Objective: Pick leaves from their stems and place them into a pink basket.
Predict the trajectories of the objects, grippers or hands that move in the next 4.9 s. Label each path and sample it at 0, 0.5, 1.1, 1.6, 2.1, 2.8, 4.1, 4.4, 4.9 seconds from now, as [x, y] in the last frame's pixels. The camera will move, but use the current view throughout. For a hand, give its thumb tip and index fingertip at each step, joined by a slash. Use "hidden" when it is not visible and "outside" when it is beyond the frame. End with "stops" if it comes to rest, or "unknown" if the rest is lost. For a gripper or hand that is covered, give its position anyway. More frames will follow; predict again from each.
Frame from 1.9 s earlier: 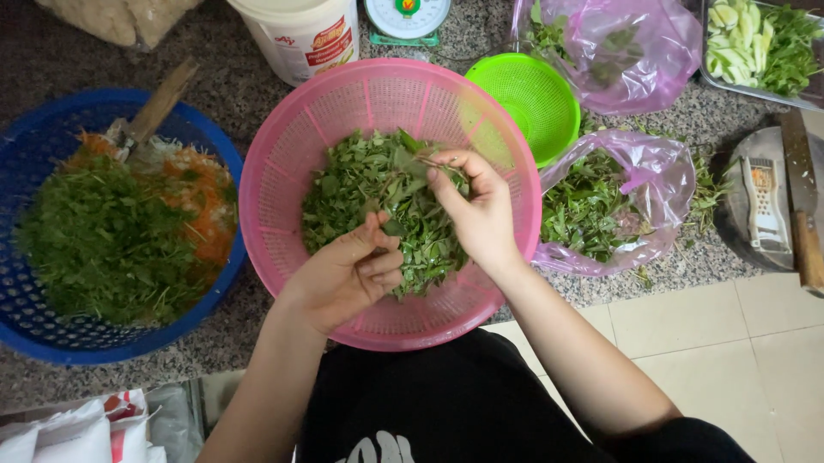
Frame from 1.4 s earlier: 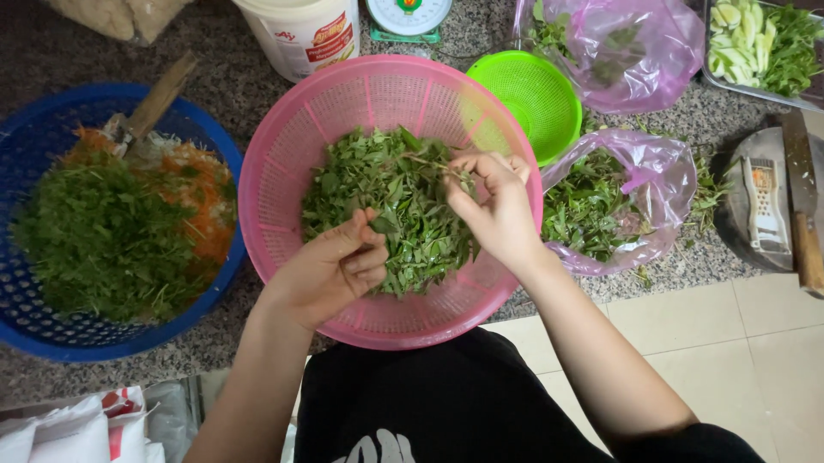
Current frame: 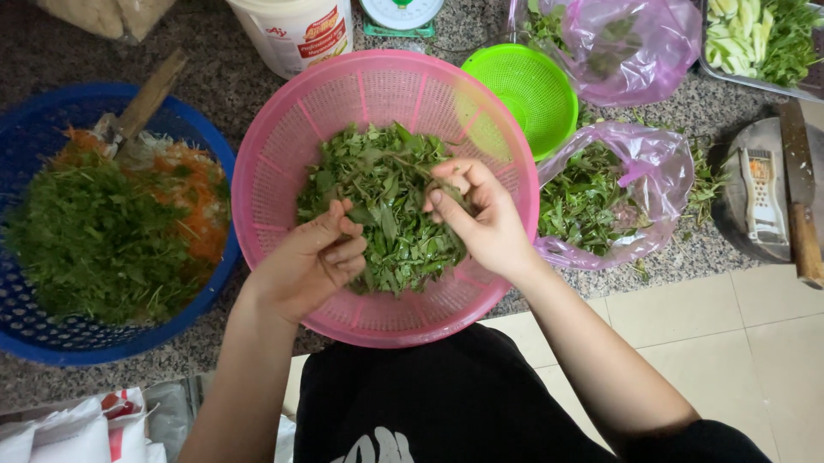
leafy herb sprig: [418, 175] [425, 190] [444, 194] [708, 173] hidden hidden hidden hidden hidden
small herb sprig: hidden hidden hidden hidden hidden [600, 217] [482, 207] hidden hidden
left hand: [334, 208]/[348, 207] [324, 206]/[341, 209] [381, 203]/[385, 198] [562, 232]/[564, 212] [567, 220]/[567, 208] [588, 220]/[590, 199] [462, 208]/[458, 204] [533, 219]/[534, 217] [639, 177]/[636, 180]
right hand: [437, 196]/[434, 176] [443, 202]/[454, 194] [465, 205]/[449, 210] [750, 184]/[732, 190] [607, 203]/[603, 195] [632, 208]/[612, 209] [483, 246]/[503, 191] [626, 210]/[621, 210] [707, 206]/[699, 199]

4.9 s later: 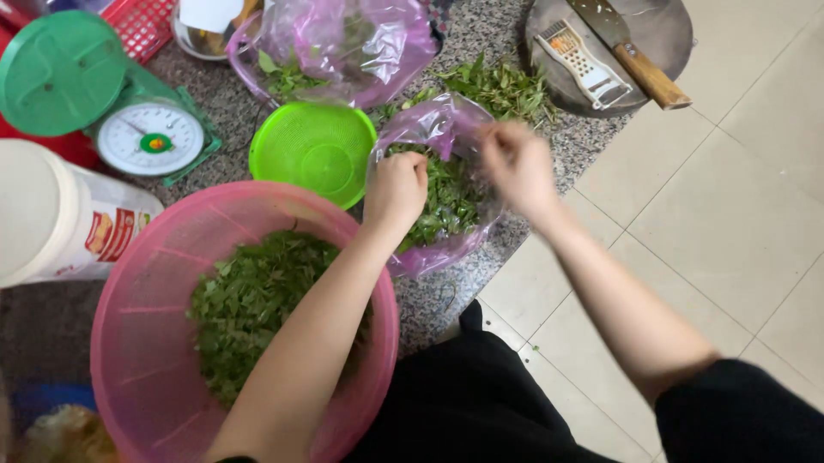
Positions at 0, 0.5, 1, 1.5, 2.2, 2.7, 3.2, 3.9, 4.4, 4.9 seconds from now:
purple plastic bag of herbs: [440, 184] [440, 173] [435, 186] [426, 196] stops
leafy herb sprig: hidden hidden [390, 139] [376, 162] [411, 178] [423, 196] [359, 248] [379, 225] [382, 234] hidden
left hand: [421, 164]/[425, 164] [428, 177]/[425, 172] [393, 175]/[397, 179] [387, 186]/[394, 182] [409, 194]/[414, 195] [398, 223]/[390, 204] [342, 263]/[341, 250] [362, 257]/[348, 247] [375, 240]/[360, 233] [325, 225]/[318, 217]
right hand: [490, 143]/[482, 140] [485, 137]/[461, 106] [493, 143]/[482, 127] [471, 162]/[462, 158] [471, 190]/[465, 192] [453, 201]/[448, 196] [382, 252]/[375, 233] [405, 230]/[415, 232] [397, 243]/[407, 243] [431, 211]/[428, 214]

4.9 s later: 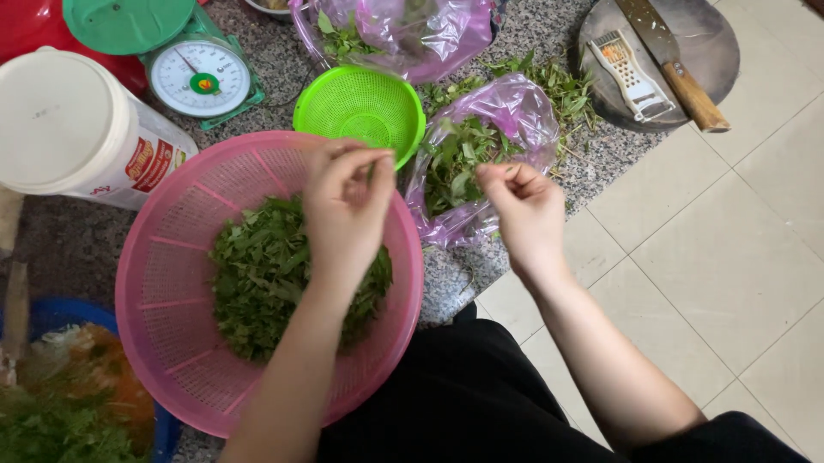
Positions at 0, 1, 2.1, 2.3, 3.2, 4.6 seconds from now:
long-leaved herb sprig: hidden hidden [491, 136] [476, 152] [430, 179] [365, 229]
left hand: [391, 164]/[386, 155] [360, 241]/[362, 223] [418, 215]/[419, 202] [437, 198]/[429, 179] [321, 239]/[313, 224] [301, 254]/[298, 236]
right hand: [486, 174]/[482, 177] [456, 181]/[457, 171] [498, 141]/[490, 144] [488, 153]/[478, 157] [437, 182]/[423, 185] [378, 233]/[376, 247]

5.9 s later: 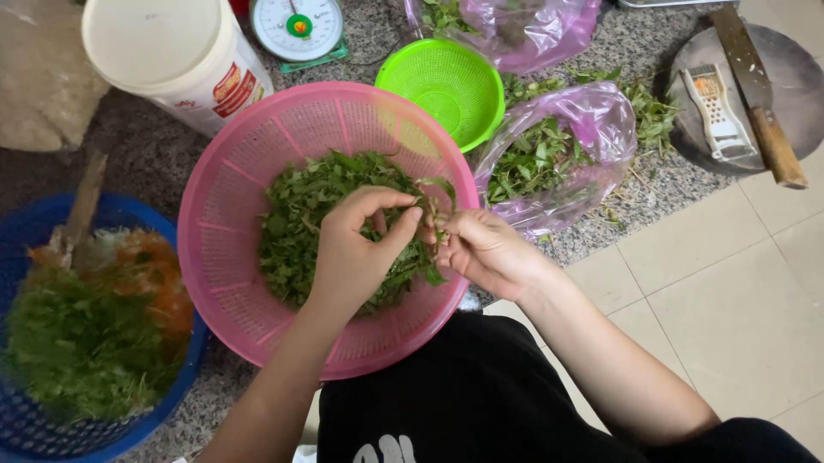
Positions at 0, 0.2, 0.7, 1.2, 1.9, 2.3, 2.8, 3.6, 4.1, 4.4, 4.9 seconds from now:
thin herb sprig: hidden hidden hidden hidden [508, 206] [447, 223] [436, 219] [440, 211] hidden hidden hidden
left hand: [414, 216]/[410, 201] [420, 222]/[418, 213] [367, 196]/[352, 166] [371, 209]/[364, 183] [414, 224]/[414, 211] [436, 221]/[438, 202] [426, 225]/[426, 215] [405, 219]/[411, 214] [366, 234]/[359, 223] [379, 231]/[374, 208] [409, 239]/[411, 224]
right hand: [442, 218]/[429, 225] [440, 225]/[429, 237] [618, 119]/[602, 135] [562, 175]/[557, 168] [517, 194]/[510, 199] [453, 229]/[439, 234] [443, 209]/[441, 208] [459, 201]/[452, 201] [666, 106]/[685, 83] [547, 139]/[543, 131] [595, 146]/[598, 142]

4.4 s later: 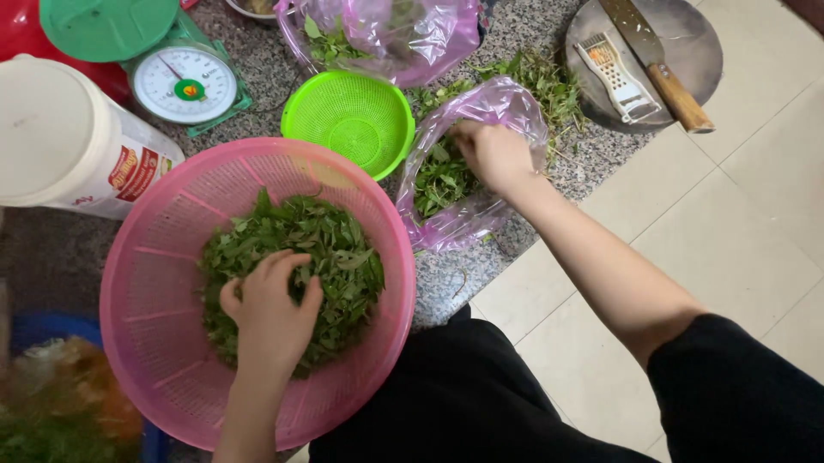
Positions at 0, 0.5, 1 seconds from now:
left hand: [313, 282]/[303, 260] [344, 283]/[343, 266] [409, 265]/[413, 251]
right hand: [460, 141]/[456, 134] [501, 140]/[503, 135] [520, 146]/[521, 147]

